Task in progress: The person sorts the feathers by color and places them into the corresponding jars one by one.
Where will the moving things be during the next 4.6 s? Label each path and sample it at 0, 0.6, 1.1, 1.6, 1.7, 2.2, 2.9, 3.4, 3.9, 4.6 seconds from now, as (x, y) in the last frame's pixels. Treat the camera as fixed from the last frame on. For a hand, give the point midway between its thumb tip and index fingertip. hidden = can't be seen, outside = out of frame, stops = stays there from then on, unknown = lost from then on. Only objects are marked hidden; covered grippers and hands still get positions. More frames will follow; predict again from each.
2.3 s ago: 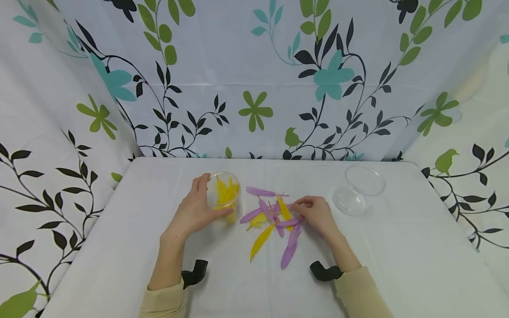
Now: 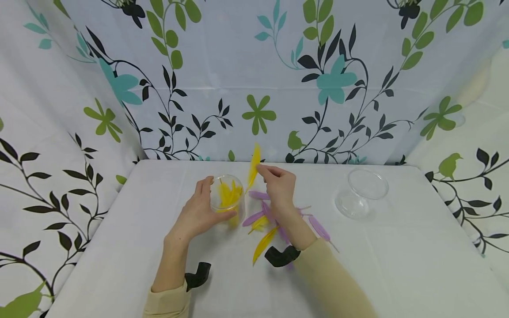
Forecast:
yellow feather: (254, 168) (232, 181) hidden hidden hidden hidden hidden hidden hidden hidden
yellow feather: (264, 244) (264, 244) (264, 244) (264, 244) (264, 244) (264, 243) (259, 232) (259, 227) (268, 202) (240, 194)
right hand: (254, 166) (234, 181) (249, 184) (274, 203) (276, 207) (275, 219) (275, 228) (277, 229) (286, 214) (261, 195)

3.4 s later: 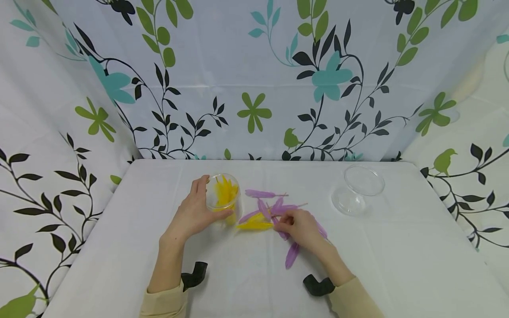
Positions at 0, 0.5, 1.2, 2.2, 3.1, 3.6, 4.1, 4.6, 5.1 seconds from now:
yellow feather: (254, 226) (263, 202) (235, 193) hidden hidden hidden hidden hidden hidden
yellow feather: (255, 221) (255, 221) (255, 221) (255, 221) (256, 220) (256, 218) (265, 210) (269, 200) (264, 180)
right hand: (273, 227) (282, 212) (256, 194) (240, 193) (257, 218) (258, 218) (260, 211) (264, 202) (259, 185)

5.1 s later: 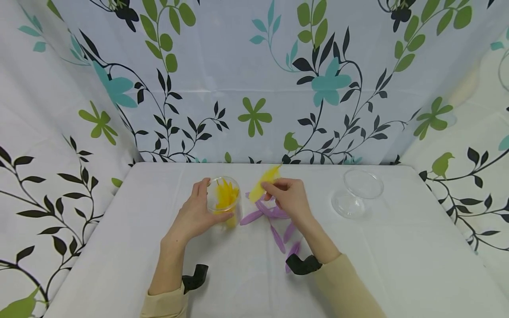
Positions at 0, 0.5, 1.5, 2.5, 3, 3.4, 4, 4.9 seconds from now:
clear plastic jar: (357, 193) (357, 193) (357, 193) (357, 193) (355, 195) (350, 198) stops
yellow feather: (265, 183) (244, 180) (228, 195) hidden hidden hidden hidden hidden
left hand: (218, 196) (218, 196) (218, 196) (218, 196) (216, 193) (223, 181) (285, 201) (271, 216)
right hand: (260, 188) (240, 184) (226, 193) (361, 185) (356, 190) (351, 193) stops

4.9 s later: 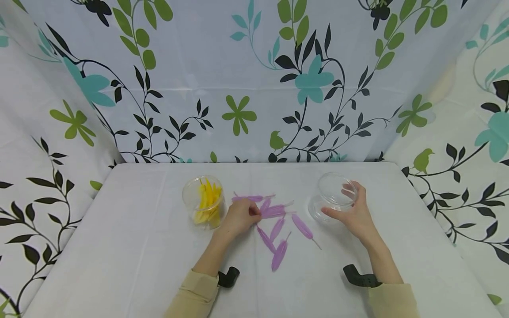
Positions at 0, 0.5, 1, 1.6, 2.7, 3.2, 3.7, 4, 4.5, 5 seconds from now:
purple feather: (273, 209) (278, 198) (311, 180) (321, 200) (321, 200) (321, 200) (321, 200) (321, 200) (321, 200) hidden
purple feather: (238, 218) (238, 218) (238, 218) (238, 218) hidden (241, 221) (244, 222) (263, 210) (312, 191) (329, 193)
left hand: (256, 216) (265, 203) (293, 188) (317, 192) (246, 212) (236, 224) (237, 226) (252, 217) (299, 197) (316, 194)

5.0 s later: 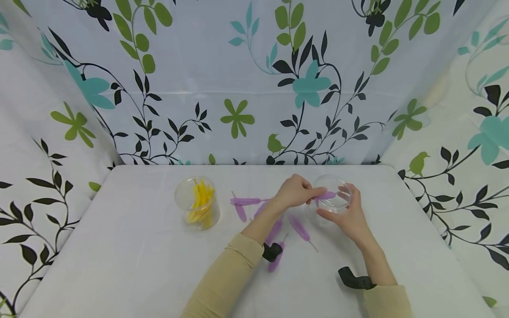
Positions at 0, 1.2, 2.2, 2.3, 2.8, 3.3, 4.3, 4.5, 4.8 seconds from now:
purple feather: (246, 201) hidden (247, 201) (247, 201) (258, 192) (287, 176) (322, 188) (320, 186) (323, 200)
left hand: (313, 196) (264, 193) (231, 201) (232, 203) (244, 194) (270, 180) (304, 188) (305, 188) (313, 190)

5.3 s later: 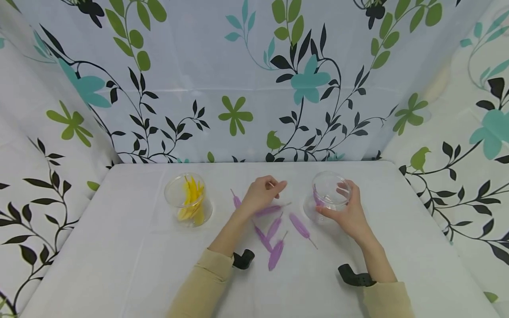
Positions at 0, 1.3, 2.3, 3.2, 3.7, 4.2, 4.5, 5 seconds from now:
purple feather: (237, 203) (244, 204) (319, 196) hidden hidden hidden hidden hidden
left hand: (278, 187) (240, 199) (313, 195) (275, 181) (253, 195) (249, 208) (250, 214) (250, 213)

